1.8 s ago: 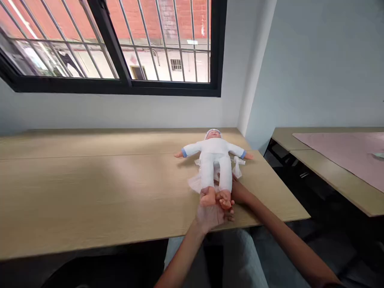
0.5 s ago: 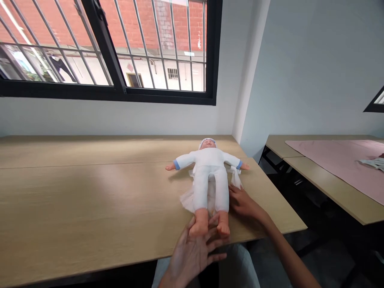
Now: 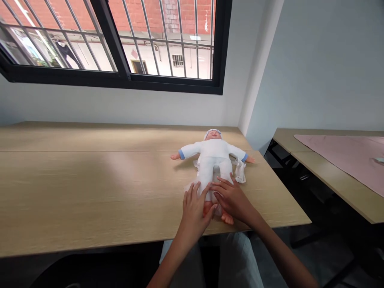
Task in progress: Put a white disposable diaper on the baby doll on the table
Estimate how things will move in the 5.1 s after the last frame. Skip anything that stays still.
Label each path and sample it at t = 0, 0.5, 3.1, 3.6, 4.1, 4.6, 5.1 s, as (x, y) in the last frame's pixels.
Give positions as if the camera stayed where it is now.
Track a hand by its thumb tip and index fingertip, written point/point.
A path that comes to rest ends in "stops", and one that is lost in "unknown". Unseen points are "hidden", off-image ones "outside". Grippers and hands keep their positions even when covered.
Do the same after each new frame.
white disposable diaper: (216, 176) (216, 176) (219, 157) stops
left hand: (213, 204)/(211, 185) (201, 196)/(207, 178) unknown
right hand: (218, 193)/(209, 190) (230, 194)/(227, 196) (230, 149)/(229, 153) (230, 150)/(229, 151) (229, 155)/(228, 155) (232, 148)/(229, 150) (226, 154)/(221, 148)

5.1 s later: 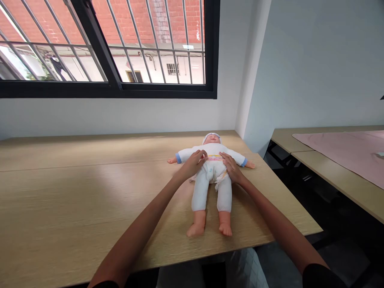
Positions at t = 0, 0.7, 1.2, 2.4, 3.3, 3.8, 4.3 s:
left hand: (205, 158)/(206, 161) (196, 158)/(191, 162) unknown
right hand: (224, 160)/(218, 154) (231, 155)/(229, 160) (226, 155)/(225, 157) (230, 153)/(229, 156) (225, 158)/(226, 160) (236, 150)/(236, 153) (222, 160)/(216, 154)

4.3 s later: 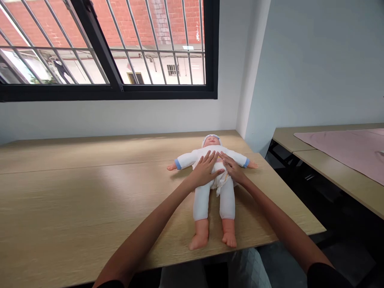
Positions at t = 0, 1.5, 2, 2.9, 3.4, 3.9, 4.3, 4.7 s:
left hand: (224, 170)/(220, 153) (205, 157)/(208, 155) (204, 157)/(202, 162) (238, 158)/(236, 162) (235, 169)/(234, 170) (232, 167)/(234, 166) (232, 165)/(234, 165) (239, 165)/(237, 166)
right hand: (223, 160)/(218, 154) (226, 160)/(221, 154) (225, 160)/(225, 157) (231, 172)/(233, 175) (234, 162)/(237, 168) (236, 169)/(232, 163) (241, 170)/(234, 164) (240, 169)/(234, 162)

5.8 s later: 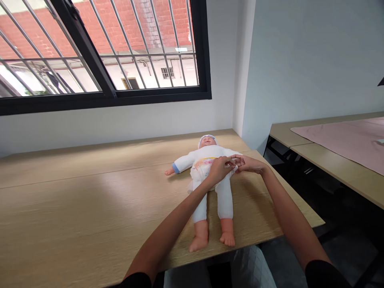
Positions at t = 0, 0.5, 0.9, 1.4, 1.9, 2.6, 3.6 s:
left hand: (234, 167)/(236, 167) (231, 163)/(231, 166) (229, 163)/(231, 166) (225, 161)/(229, 165) (235, 170)/(235, 170) (246, 183)/(236, 175) (245, 185)/(239, 171)
right hand: (236, 172)/(227, 160) (236, 170)/(228, 158) (237, 168)/(230, 156) (238, 167)/(231, 156) (236, 162)/(234, 159) stops

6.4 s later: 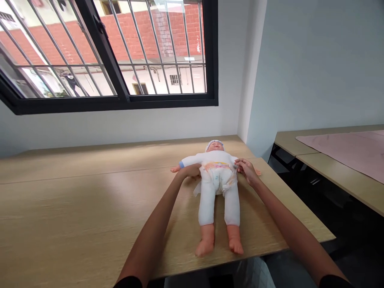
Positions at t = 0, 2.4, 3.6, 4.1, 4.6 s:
baby doll in white outfit: (218, 173) (226, 168) (230, 166) stops
white disposable diaper: (218, 175) (227, 170) (233, 168) stops

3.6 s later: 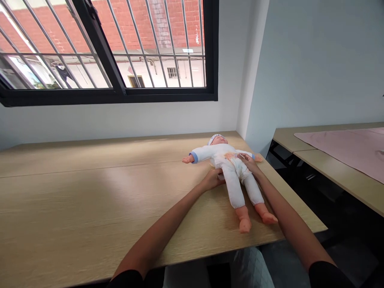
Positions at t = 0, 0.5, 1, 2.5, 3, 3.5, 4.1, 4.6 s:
white disposable diaper: (232, 163) (231, 163) (231, 161) (233, 161) (230, 162) (226, 164) (222, 165) (222, 165)
left hand: (229, 181)/(229, 177) (219, 179)/(226, 176) (215, 173)/(220, 170) (224, 166)/(223, 171) (219, 167)/(215, 167) (212, 166)/(210, 168) (248, 172)/(244, 165) (244, 171)/(244, 170)
right hand: (238, 155)/(238, 155) (238, 155)/(236, 155) (238, 156)/(237, 155) (240, 155)/(239, 155) (238, 158)/(240, 158) (238, 150)/(235, 148) (243, 172)/(246, 169) (245, 168)/(243, 163)

